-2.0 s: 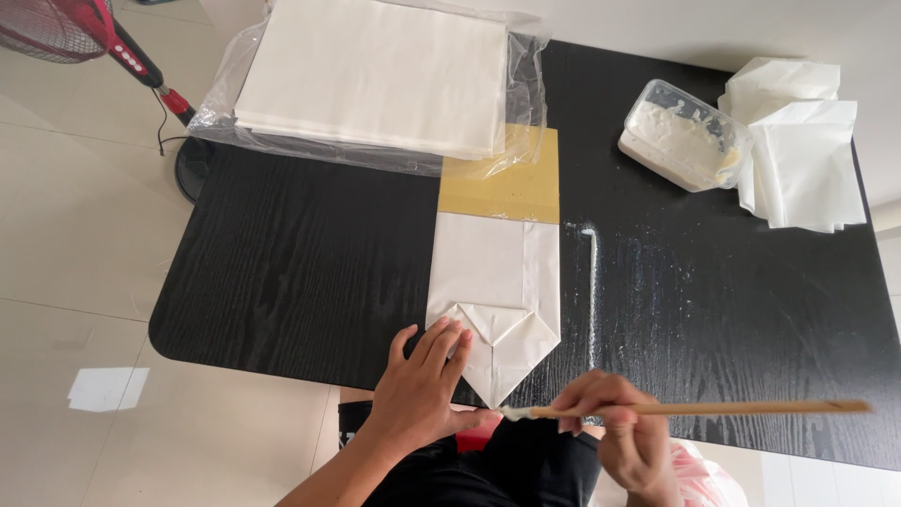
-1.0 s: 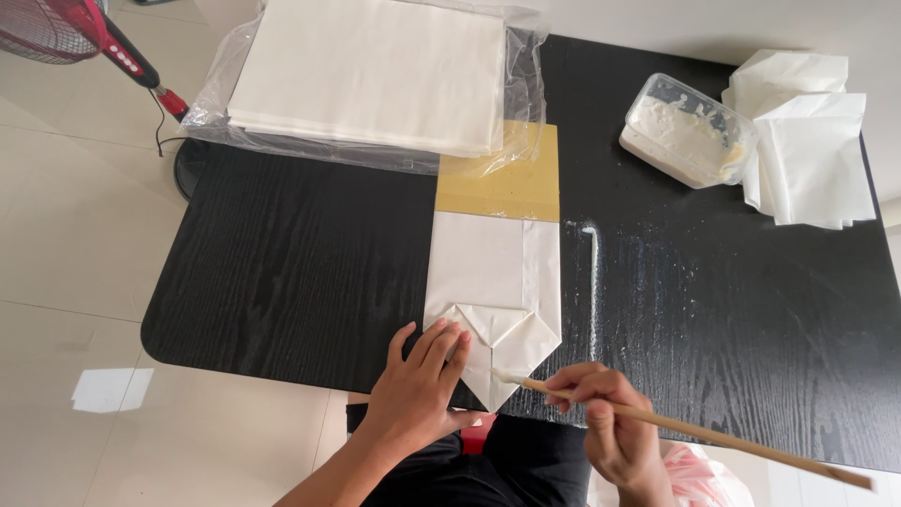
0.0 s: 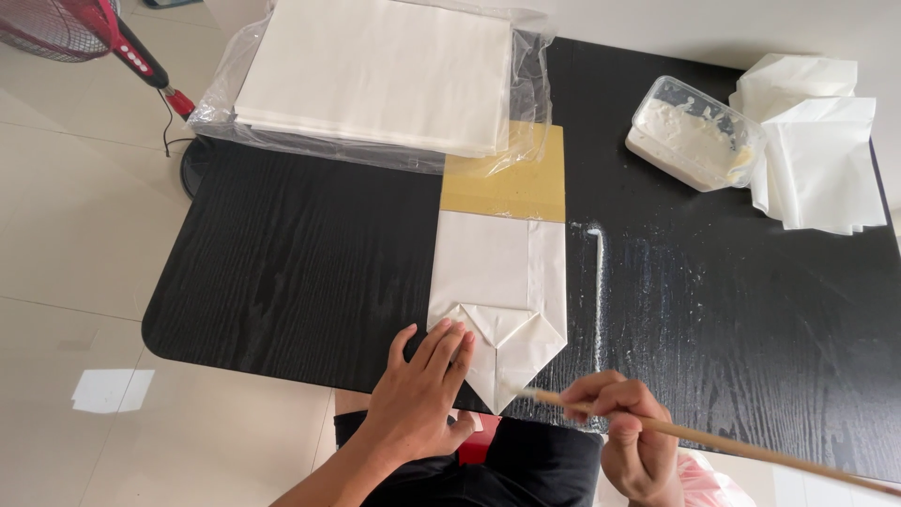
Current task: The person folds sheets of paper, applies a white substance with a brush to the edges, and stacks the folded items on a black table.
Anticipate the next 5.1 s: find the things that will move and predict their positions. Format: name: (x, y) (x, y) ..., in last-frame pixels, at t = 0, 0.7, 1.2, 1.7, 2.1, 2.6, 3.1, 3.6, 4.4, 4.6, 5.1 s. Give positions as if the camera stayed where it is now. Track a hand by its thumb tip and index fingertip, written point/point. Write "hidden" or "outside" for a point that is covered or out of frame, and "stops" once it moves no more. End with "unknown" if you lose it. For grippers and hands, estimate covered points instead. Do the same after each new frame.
long wooden glue brush: (704, 438) (692, 405) (711, 406) (642, 457) (658, 452) (697, 455) (655, 452) (691, 428) (655, 431) (664, 402) (640, 409)
left hand: (471, 411)/(471, 337) (471, 419)/(468, 338) (472, 419)/(469, 340) (472, 416)/(469, 338) (472, 418)/(469, 339) (470, 416)/(470, 339) (464, 413)/(466, 340) (482, 427)/(462, 343) (472, 415)/(459, 344) (460, 413)/(460, 343) (457, 412)/(460, 342)
right hand: (624, 417)/(595, 416) (611, 392)/(587, 388) (621, 377)/(597, 389) (583, 439)/(571, 425) (632, 446)/(604, 430) (605, 443)/(574, 440) (575, 426)/(555, 422) (605, 413)/(603, 404) (538, 413)/(543, 413) (553, 415)/(549, 411) (529, 397)/(530, 395)

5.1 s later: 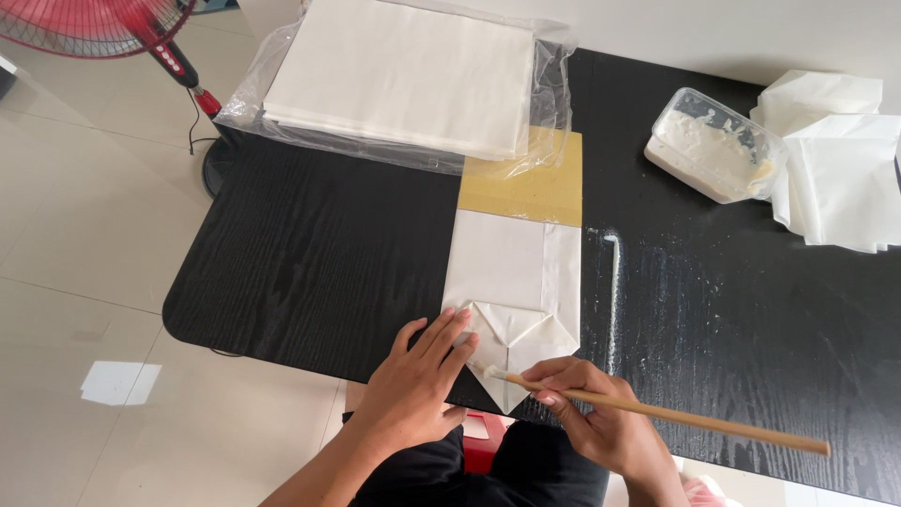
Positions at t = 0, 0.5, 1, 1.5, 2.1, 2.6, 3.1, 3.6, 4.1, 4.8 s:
long wooden glue brush: (656, 411) (712, 400) (659, 393) (670, 424) (655, 396) (656, 394) (693, 401) (704, 392) (711, 398) (728, 390)
left hand: (467, 411)/(473, 340) (465, 408)/(475, 341) (468, 411)/(472, 340) (476, 414)/(470, 327) (468, 411)/(469, 321) (465, 408)/(470, 323) (470, 413)/(471, 333) stops
right hand: (543, 395)/(544, 393) (582, 404)/(586, 409) (550, 396)/(548, 396) (551, 393)/(562, 396) (556, 408)/(554, 410) (546, 389)/(548, 385) (569, 393)/(573, 391) (586, 407)/(586, 409) (594, 405)/(596, 410) (602, 388)/(603, 392)

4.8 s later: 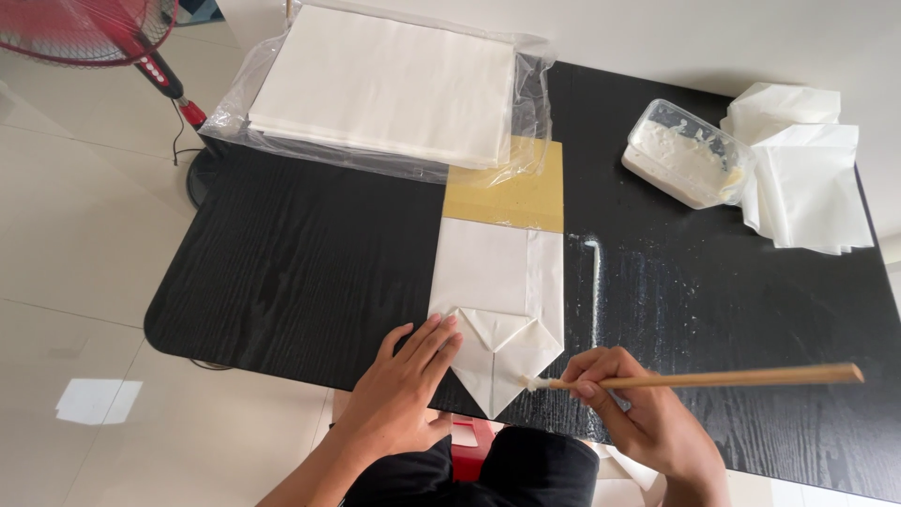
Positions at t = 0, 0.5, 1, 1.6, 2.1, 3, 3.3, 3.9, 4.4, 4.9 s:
long wooden glue brush: (690, 379) (754, 344) (826, 165) (743, 114) (769, 199) stops
folded white paper bag: (497, 306) (495, 308) (498, 304) (498, 303) (497, 305) (495, 317) (494, 314) (492, 311) (471, 367) (475, 376)
yellow cardboard template: (504, 199) (504, 199) (504, 199) (504, 199) (504, 199) (504, 199) (504, 199) (499, 212) (490, 247) (475, 260)
left hand: (455, 414)/(458, 336) (470, 423)/(457, 336) (489, 425)/(459, 333) (464, 374)/(460, 332) (490, 424)/(459, 333) (480, 403)/(465, 342) (480, 387)/(469, 333) (473, 366)/(464, 358) (440, 418)/(445, 428) (478, 452)/(484, 447)
right hand: (583, 387)/(584, 391) (615, 364)/(618, 356) (725, 178)/(731, 177) (669, 196)/(708, 176) (701, 342)/(714, 362) (501, 405)/(515, 339) (502, 388)/(516, 332) (503, 375)/(511, 368) (521, 361)/(521, 323) (484, 238)/(511, 197)

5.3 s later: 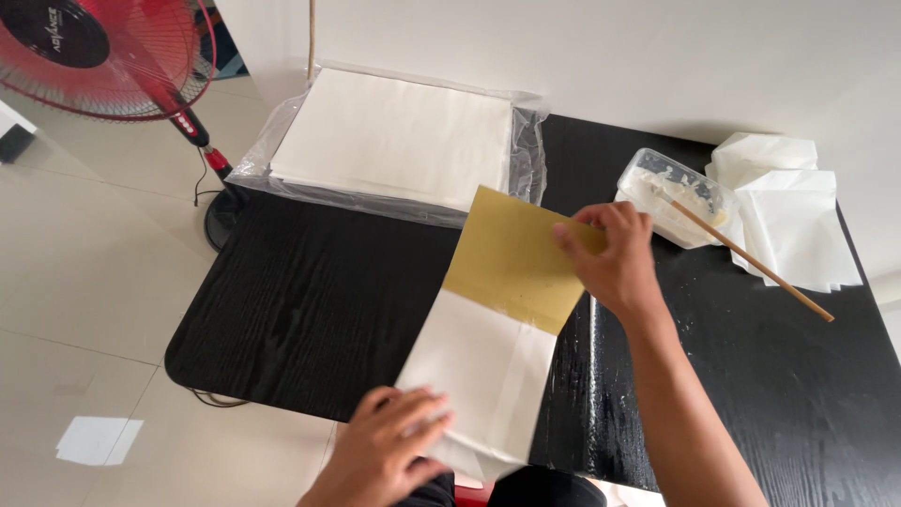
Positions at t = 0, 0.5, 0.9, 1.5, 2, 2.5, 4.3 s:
folded white paper bag: (473, 384) (420, 357) (403, 345) (460, 396) (458, 396) (356, 332) (798, 254)
yellow cardboard template: (512, 275) (468, 308) (495, 323) (585, 409) (602, 414) (645, 399) (577, 298)
left hand: (451, 462)/(451, 420) (431, 391)/(401, 394) (420, 371)/(407, 382) (460, 408)/(424, 435) (442, 410)/(431, 430) (271, 350)/(249, 392) (433, 388)/(416, 346)
right hand: (558, 232)/(572, 228) (501, 294)/(538, 250) (539, 283)/(579, 294) (682, 407)/(685, 428) (703, 421)/(704, 435) (737, 421)/(752, 410) (881, 222)/(885, 225)

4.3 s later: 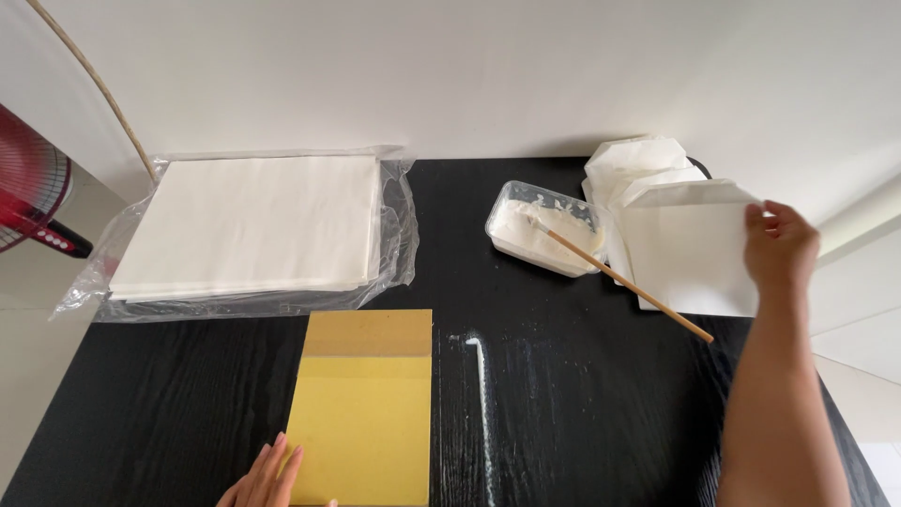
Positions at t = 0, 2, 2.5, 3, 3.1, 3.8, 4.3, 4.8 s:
folded white paper bag: (691, 251) (657, 256) (647, 250) (649, 257) (644, 262) (640, 270) (631, 257) (627, 262)
yellow cardboard template: (362, 415) hidden hidden (384, 320) stops
right hand: (755, 206)/(762, 208) (631, 209)/(661, 199) (653, 201)/(672, 184) (612, 214)/(677, 193) (615, 211)/(683, 195) (644, 210)/(667, 194) (631, 204)/(676, 191) (623, 214)/(672, 198)

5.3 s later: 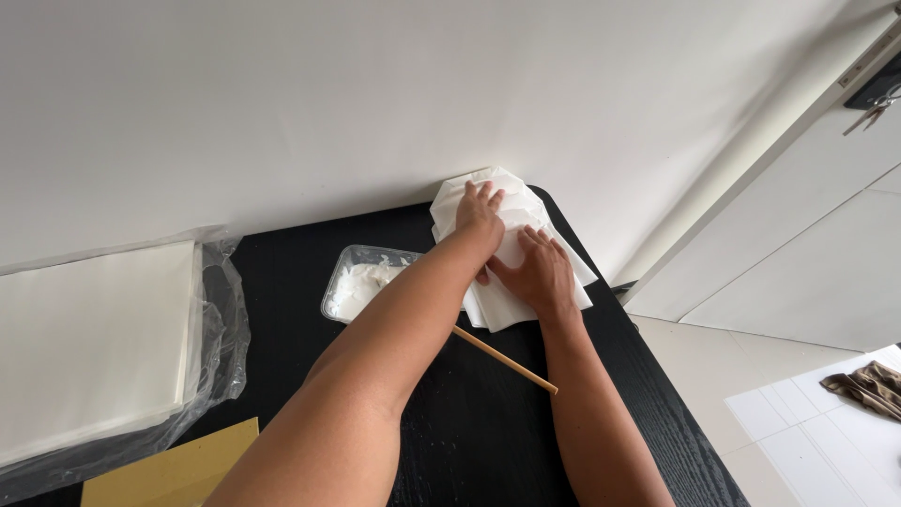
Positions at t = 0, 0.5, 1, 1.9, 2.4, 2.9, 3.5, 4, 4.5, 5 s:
yellow cardboard template: (158, 472) (158, 472) (158, 472) (158, 472) outside outside outside outside outside outside
left hand: (485, 232)/(494, 223) (489, 242)/(500, 220) (478, 260)/(502, 241) (413, 353)/(410, 303) unknown
right hand: (485, 255)/(519, 231) (486, 259)/(515, 230) (487, 260)/(520, 230) (614, 231)/(601, 234) (750, 339)/(748, 335) outside outside outside outside outside

